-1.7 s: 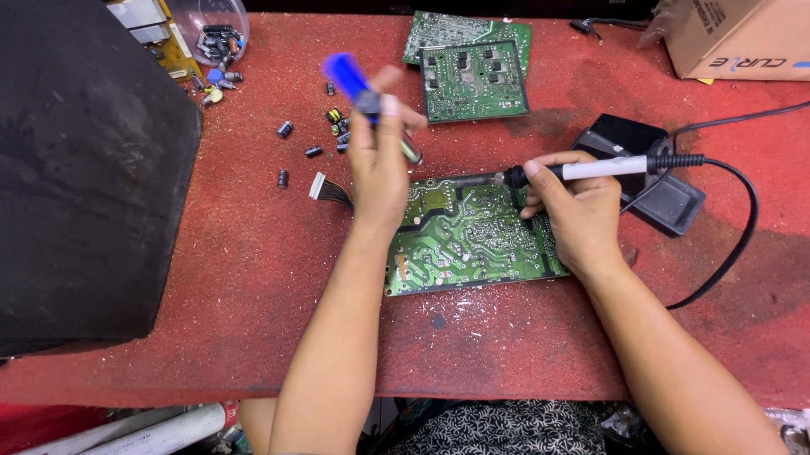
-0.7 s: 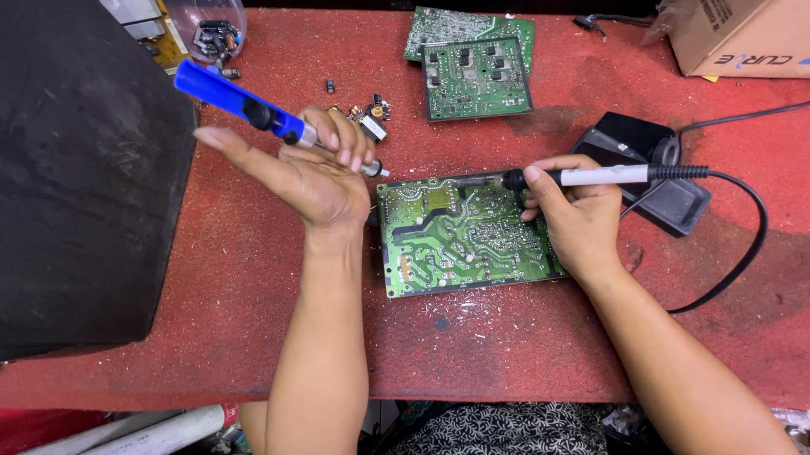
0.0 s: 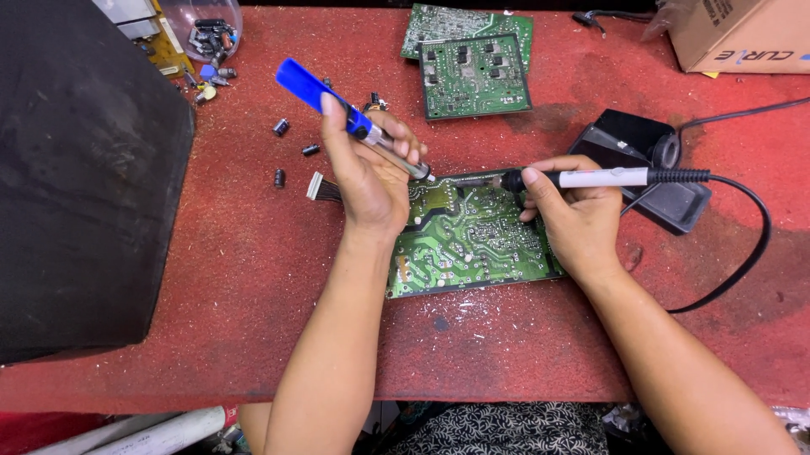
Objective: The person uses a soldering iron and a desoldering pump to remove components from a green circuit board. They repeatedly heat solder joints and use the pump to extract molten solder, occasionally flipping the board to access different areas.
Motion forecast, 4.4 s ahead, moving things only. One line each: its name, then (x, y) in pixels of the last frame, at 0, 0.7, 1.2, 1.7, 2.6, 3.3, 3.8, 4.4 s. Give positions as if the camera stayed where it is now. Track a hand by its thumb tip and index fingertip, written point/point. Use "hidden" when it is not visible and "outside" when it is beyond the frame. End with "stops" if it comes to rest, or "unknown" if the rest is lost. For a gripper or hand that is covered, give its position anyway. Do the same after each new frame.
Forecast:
blue and silver desoldering pump: (359, 125) (377, 111) (377, 115) (377, 116) (407, 116) (443, 126) (304, 139) (338, 99)
white and black soldering iron: (585, 178) (584, 179) (583, 181) (582, 185) (604, 169) (624, 156) (589, 174) (590, 174)
left hand: (320, 106)/(395, 131) (385, 107)/(416, 101) (383, 110)/(412, 105) (384, 111)/(412, 104) (424, 118)/(447, 112) (461, 140)/(467, 150) (236, 153)/(341, 158) (314, 99)/(365, 74)
right hand: (527, 170)/(533, 167) (526, 171)/(532, 165) (523, 172)/(529, 168) (520, 176)/(528, 168) (557, 150)/(558, 153) (583, 136)/(583, 140) (532, 162)/(538, 159) (537, 162)/(541, 163)

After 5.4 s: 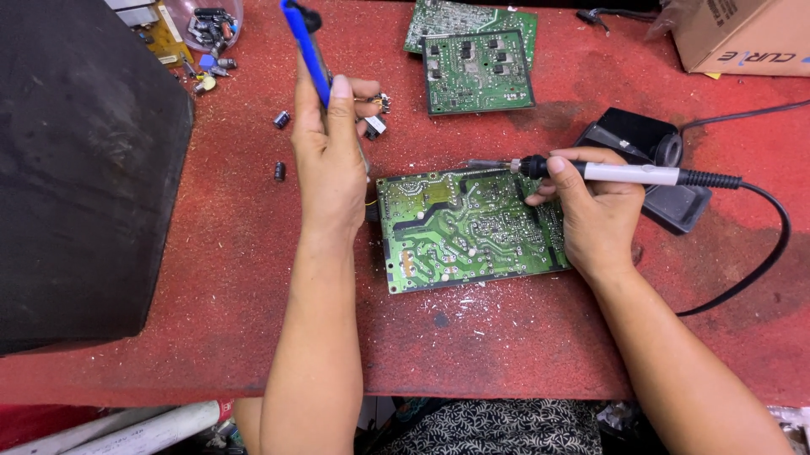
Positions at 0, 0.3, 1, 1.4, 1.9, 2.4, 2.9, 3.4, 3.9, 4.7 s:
blue and silver desoldering pump: (325, 95) (322, 116) (294, 121) (330, 126) (366, 126) (368, 126) (370, 125) (368, 126) (371, 126) (387, 130)
white and black soldering iron: (605, 172) (600, 174) (599, 175) (589, 180) (588, 180) (587, 179) (584, 193) (572, 209) (556, 231) (553, 240)
left hand: (338, 87)/(313, 47) (288, 120)/(348, 95) (267, 101)/(265, 84) (292, 107)/(326, 83) (335, 108)/(367, 91) (338, 108)/(370, 92) (340, 107)/(371, 91) (338, 108)/(368, 93) (343, 110)/(372, 94) (362, 114)/(390, 97)
right hand: (554, 158)/(557, 158) (547, 157)/(553, 154) (549, 163)/(552, 161) (534, 170)/(539, 169) (534, 171)/(537, 173) (536, 168)/(538, 171) (529, 180)/(535, 179) (517, 194)/(525, 188) (502, 213)/(510, 203) (503, 218)/(511, 212)

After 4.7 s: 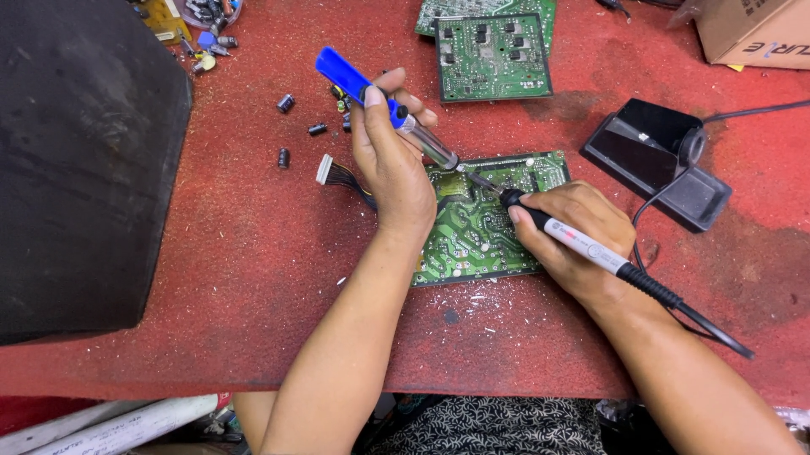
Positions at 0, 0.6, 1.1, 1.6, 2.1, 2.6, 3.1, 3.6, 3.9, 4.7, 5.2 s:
blue and silver desoldering pump: (395, 114) (455, 98) (343, 91) (298, 108) (295, 105) (359, 106) (383, 110) (401, 106) (440, 97) (267, 104) (282, 109)
white and black soldering iron: (566, 234) (637, 208) (604, 207) (580, 208) (575, 207) (570, 211) (570, 213) (587, 204) (611, 197) (582, 204) (577, 206)
left hand: (369, 97)/(399, 79) (477, 104)/(473, 59) (360, 78)/(355, 50) (265, 78)/(278, 52) (261, 86)/(260, 42) (335, 91)/(348, 56) (363, 93)/(376, 59) (402, 94)/(407, 60) (463, 103)/(433, 46) (214, 74)/(247, 63) (245, 85)/(255, 59)
right hand: (514, 209)/(522, 203) (578, 166)/(588, 169) (544, 176)/(555, 175) (522, 184)/(533, 179) (516, 190)/(528, 183) (512, 193)/(525, 186) (513, 193)/(524, 185) (529, 180)/(539, 178) (551, 169)/(562, 166) (520, 185)/(534, 177) (519, 189)/(531, 182)

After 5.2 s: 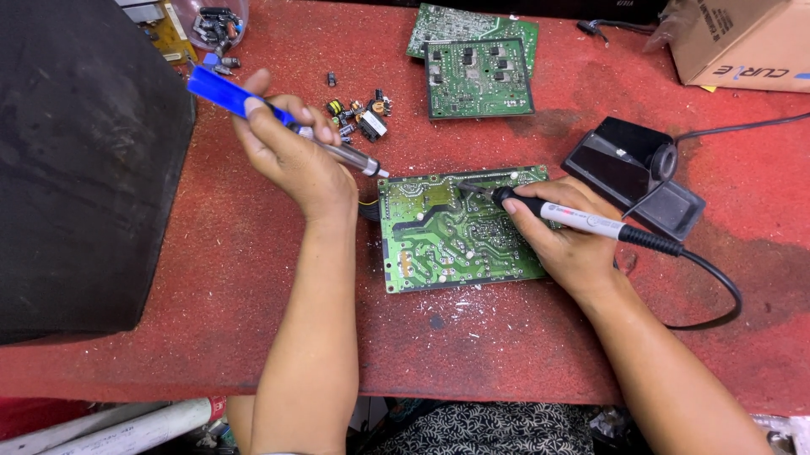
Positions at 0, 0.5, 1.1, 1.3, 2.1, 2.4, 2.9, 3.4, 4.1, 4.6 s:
blue and silver desoldering pump: (290, 124) (294, 121) (353, 181) (340, 137) (337, 124) (335, 144) (339, 178) (325, 120) (361, 125) (368, 127)
white and black soldering iron: (564, 215) (631, 192) (583, 188) (666, 181) (700, 180) (644, 170) (571, 184) (594, 178) (576, 187) (578, 189)
large green circuit board with ribbon cable: (467, 229) (467, 229) (474, 230) (486, 180) (495, 168) (474, 204) (470, 216) stops
left hand: (257, 102)/(267, 79) (267, 104)/(288, 84) (382, 183)/(379, 180) (386, 133)/(381, 113) (383, 112)/(379, 103) (375, 149)/(371, 142) (378, 158)/(364, 164) (286, 94)/(306, 91) (319, 107)/(338, 74) (329, 108)/(361, 82)
right hand: (510, 199)/(521, 193) (581, 165)/(595, 150) (548, 175)/(553, 139) (627, 155)/(667, 122) (652, 162)/(707, 121) (596, 155)/(628, 122) (548, 170)/(548, 140) (545, 168)/(554, 167) (525, 179)/(537, 175) (528, 179)/(539, 176)

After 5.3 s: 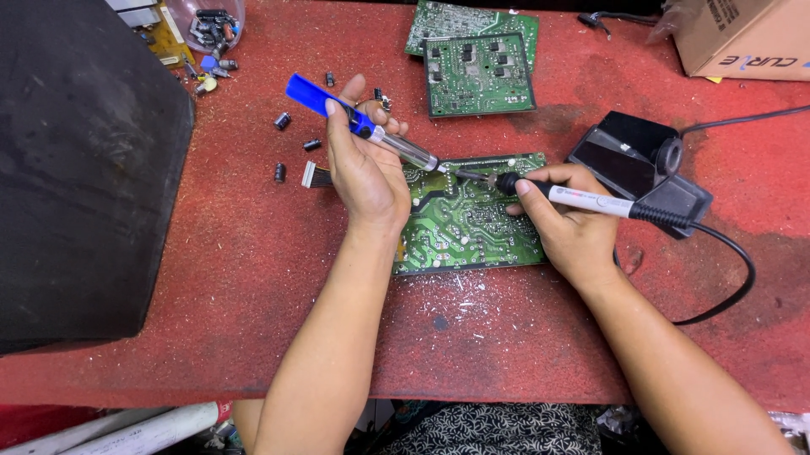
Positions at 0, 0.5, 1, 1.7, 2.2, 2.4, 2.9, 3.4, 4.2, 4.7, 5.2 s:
blue and silver desoldering pump: (367, 126) (368, 125) (366, 125) (366, 126) (367, 127) (366, 127) (366, 128) (370, 127) (384, 123) (456, 114) (346, 116)
white and black soldering iron: (571, 197) (572, 195) (574, 192) (568, 203) (569, 202) (566, 205) (572, 203) (578, 193) (593, 182) (629, 173) (592, 187)
left hand: (328, 108)/(360, 81) (329, 108)/(360, 79) (328, 107)/(360, 79) (330, 109)/(362, 81) (331, 108)/(364, 81) (330, 108)/(362, 82) (331, 110)/(363, 82) (335, 109)/(367, 83) (361, 107)/(391, 81) (477, 126)/(460, 82) (302, 124)/(367, 88)
right hand: (521, 185)/(533, 181) (520, 185)/(533, 178) (523, 183)/(536, 177) (514, 192)/(528, 182) (514, 192)/(528, 182) (514, 192)/(525, 182) (516, 192)/(527, 180) (522, 184)/(532, 178) (545, 169)/(548, 167) (585, 152)/(587, 151) (540, 175)/(543, 169)

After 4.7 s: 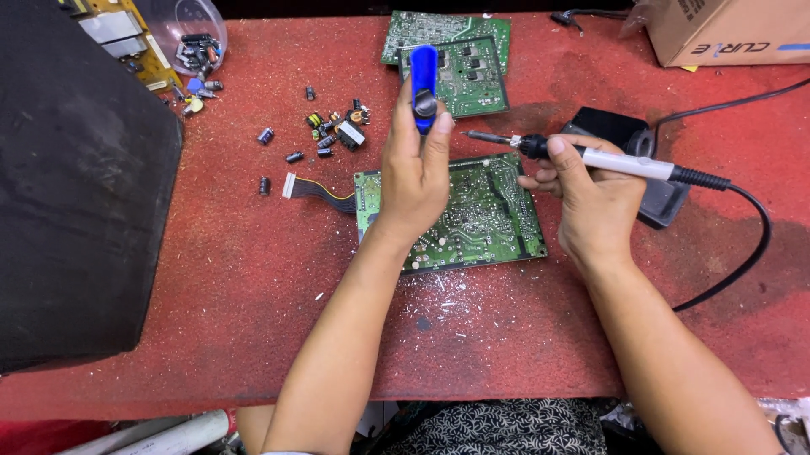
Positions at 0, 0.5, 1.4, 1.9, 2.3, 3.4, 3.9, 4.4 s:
blue and silver desoldering pump: (424, 111) (314, 119) (266, 125) (300, 128) (310, 129) stops
white and black soldering iron: (599, 158) (565, 174) (551, 179) (551, 182) (550, 186) (546, 193) (547, 195) (541, 204)
left hand: (443, 121)/(427, 80) (269, 128)/(334, 91) (224, 100)/(224, 57) (258, 104)/(291, 77) (271, 105)/(305, 80) (260, 108)/(297, 81) (264, 107)/(299, 82) (270, 108)/(306, 85)
right hand: (555, 140)/(558, 140) (514, 165)/(517, 159) (501, 175)/(507, 167) (500, 176)/(506, 170) (501, 178)/(506, 173) (495, 182)/(502, 173) (495, 184)/(501, 175) (491, 188)/(498, 181)

